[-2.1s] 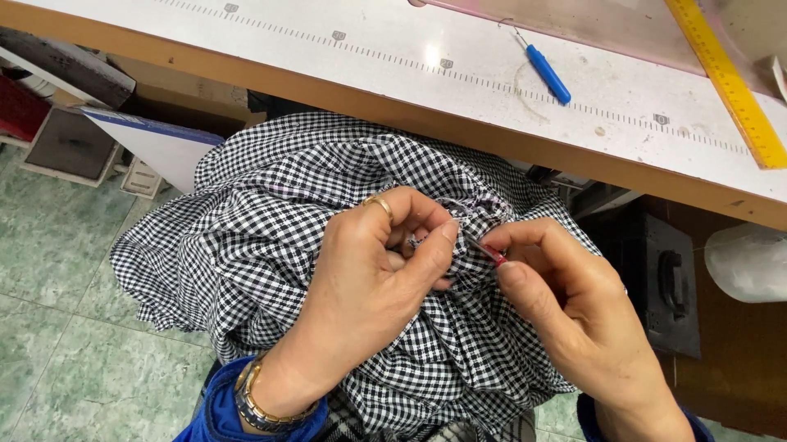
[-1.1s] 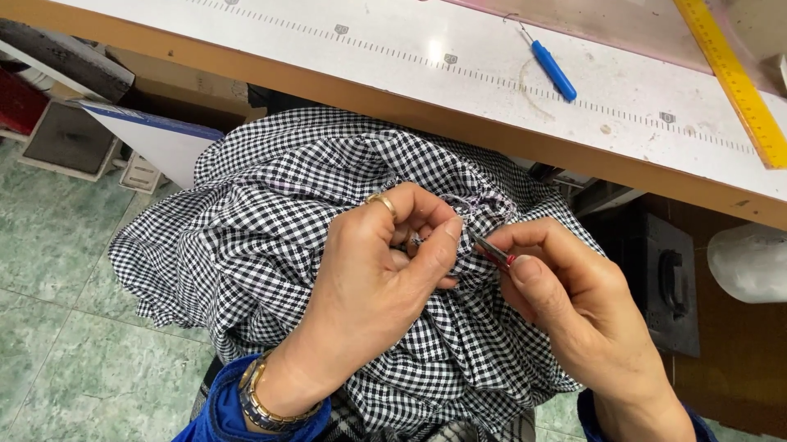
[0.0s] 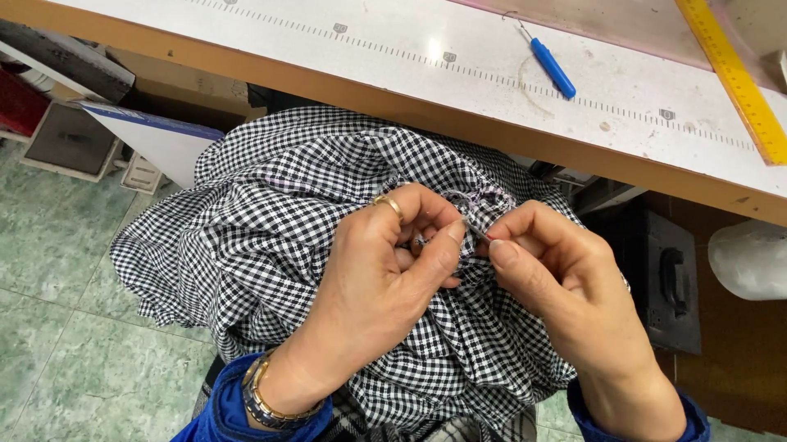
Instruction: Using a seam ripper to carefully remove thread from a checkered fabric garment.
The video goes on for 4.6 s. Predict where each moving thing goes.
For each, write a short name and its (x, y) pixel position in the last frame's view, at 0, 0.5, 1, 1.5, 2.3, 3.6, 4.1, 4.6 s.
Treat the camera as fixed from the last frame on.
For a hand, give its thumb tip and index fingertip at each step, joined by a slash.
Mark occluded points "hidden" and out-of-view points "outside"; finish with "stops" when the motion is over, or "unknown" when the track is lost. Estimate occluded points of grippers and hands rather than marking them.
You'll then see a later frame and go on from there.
red-handled thread snips: (489, 239) (527, 235) (543, 226) (515, 254) (529, 226) (545, 233) (512, 264) (511, 264)
left hand: (461, 230)/(460, 237) (458, 235)/(455, 238) (453, 227)/(450, 226) (458, 235)/(451, 224) (389, 213)/(385, 191) (458, 235)/(458, 237) stops
right hand: (496, 247)/(487, 252) (484, 231)/(485, 227) (552, 229)/(524, 221) (528, 226)/(492, 272) (485, 227)/(491, 228) (553, 235)/(526, 218) (528, 261)/(497, 271) (526, 256)/(497, 269)

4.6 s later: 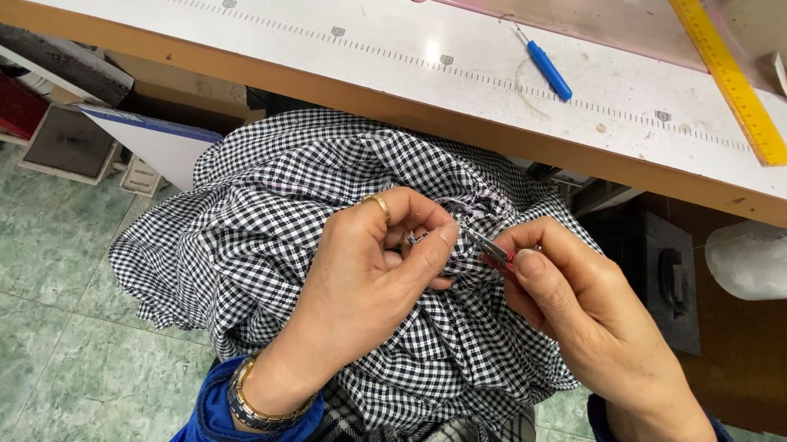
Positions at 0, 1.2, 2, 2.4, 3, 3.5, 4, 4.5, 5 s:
red-handled thread snips: (505, 262) (486, 242) (538, 215) (554, 203) (570, 219) (530, 230) (539, 230) (551, 230) (526, 257)
left hand: (457, 233)/(455, 237) (462, 240)/(462, 249) (453, 241)/(444, 243) (443, 255)/(434, 260) (438, 250)/(436, 234) (452, 259)/(385, 220) (447, 255)/(428, 262) (460, 244)/(443, 228) (453, 225)/(439, 237)
right hand: (520, 254)/(492, 267) (498, 246)/(490, 258) (493, 217)/(508, 229) (510, 202)/(521, 219) (521, 216)/(516, 184) (482, 230)/(494, 230) (492, 227)/(499, 234) (504, 229)/(513, 242) (532, 262)/(489, 227)

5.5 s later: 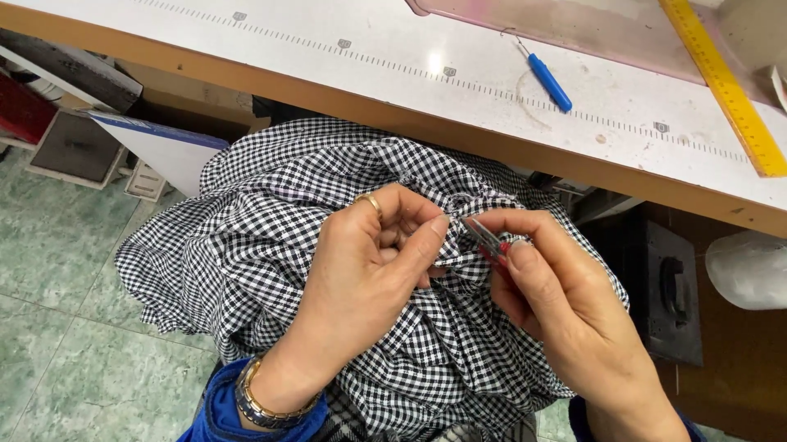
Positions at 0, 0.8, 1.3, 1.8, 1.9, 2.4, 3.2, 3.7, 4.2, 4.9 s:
red-handled thread snips: (499, 253) (492, 255) (486, 256) (542, 239) (531, 249) (514, 246) (494, 264) (491, 262) (484, 252) (510, 238)
left hand: (447, 223)/(444, 233) (448, 227)/(446, 235) (454, 235)/(451, 242) (450, 236)/(448, 242) (453, 239)/(452, 249) (449, 244)/(450, 253) (443, 227)/(443, 245) (445, 230)/(444, 246) (458, 240)/(458, 254) (448, 245)/(447, 251)
right hand: (517, 247)/(473, 229) (509, 248)/(468, 228) (497, 250)/(471, 236) (508, 246)/(501, 198) (482, 242)/(478, 199) (477, 239)/(481, 244) (509, 268)/(481, 256) (503, 266)/(479, 249) (491, 256)/(483, 258) (472, 234)/(478, 238)

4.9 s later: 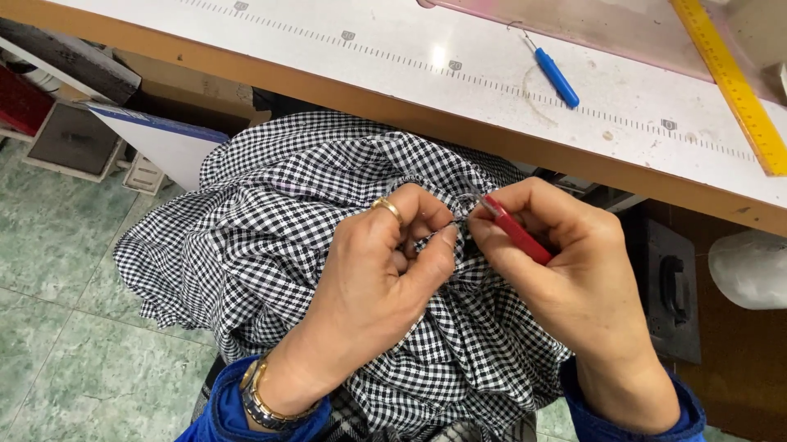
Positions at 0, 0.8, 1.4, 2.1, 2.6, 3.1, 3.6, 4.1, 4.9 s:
red-handled thread snips: (513, 228) (498, 250) (506, 253) (486, 239) (482, 233) (509, 233) (514, 257) (500, 251) (499, 251)
right hand: (475, 224)/(480, 228) (503, 261)/(496, 242) (492, 263)/(490, 239) (491, 245)/(485, 252) (490, 237)/(493, 264) (475, 227)/(478, 229) (524, 264)/(491, 241) (511, 255)/(484, 250) (513, 245)/(486, 247)

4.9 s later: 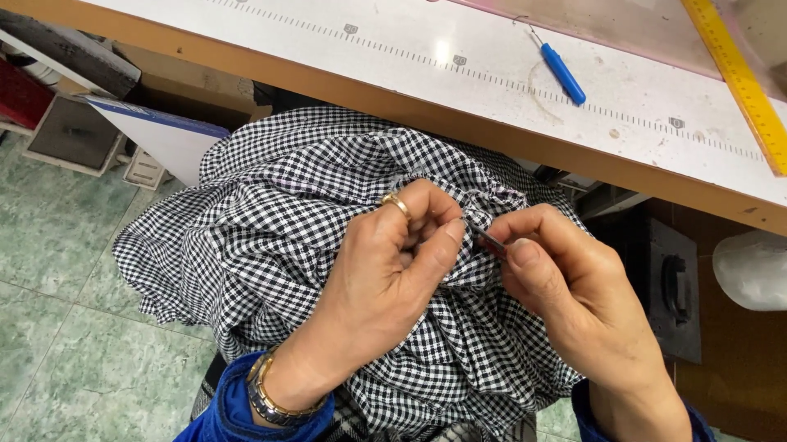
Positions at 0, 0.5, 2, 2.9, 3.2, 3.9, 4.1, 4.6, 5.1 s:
red-handled thread snips: (503, 250) (487, 238) (507, 249) (508, 247) (494, 239) (521, 237) (523, 229) (512, 257) (504, 254)
right hand: (518, 244)/(490, 246) (494, 239)/(496, 262) (518, 257)/(491, 243) (502, 258)/(487, 237) (502, 249)/(490, 242) (482, 228)/(486, 232) (482, 223)/(488, 230) (524, 264)/(483, 235) (515, 258)/(472, 229)

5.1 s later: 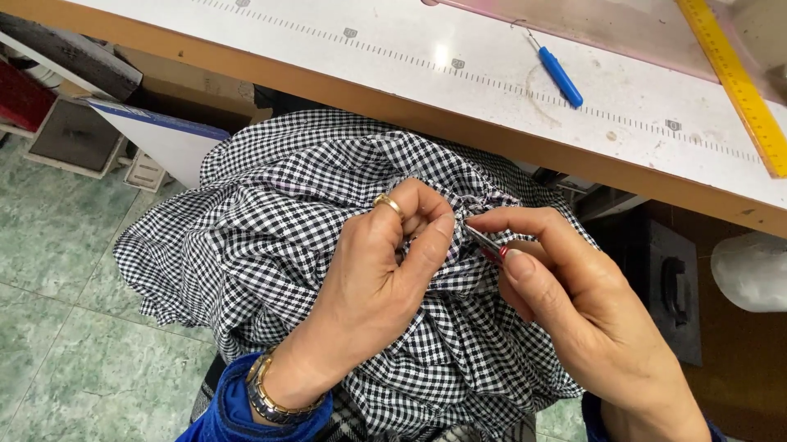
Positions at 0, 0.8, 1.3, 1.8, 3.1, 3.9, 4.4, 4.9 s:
red-handled thread snips: (500, 253) (502, 251) (493, 248) (486, 242) (496, 250) (485, 240) (501, 254) (498, 252)
left hand: (448, 217)/(447, 237) (452, 223)/(453, 234) (452, 225)/(453, 236) (454, 227)/(455, 238) (453, 241)/(450, 228) (454, 236)/(459, 229) (455, 233)/(454, 221) (455, 232)/(455, 221)
right hand: (511, 257)/(470, 229) (516, 248)/(476, 229) (505, 247)/(473, 230) (497, 249)/(477, 240) (492, 262)/(474, 237) (499, 246)/(484, 254) (516, 247)/(484, 259) (513, 253)/(482, 252)

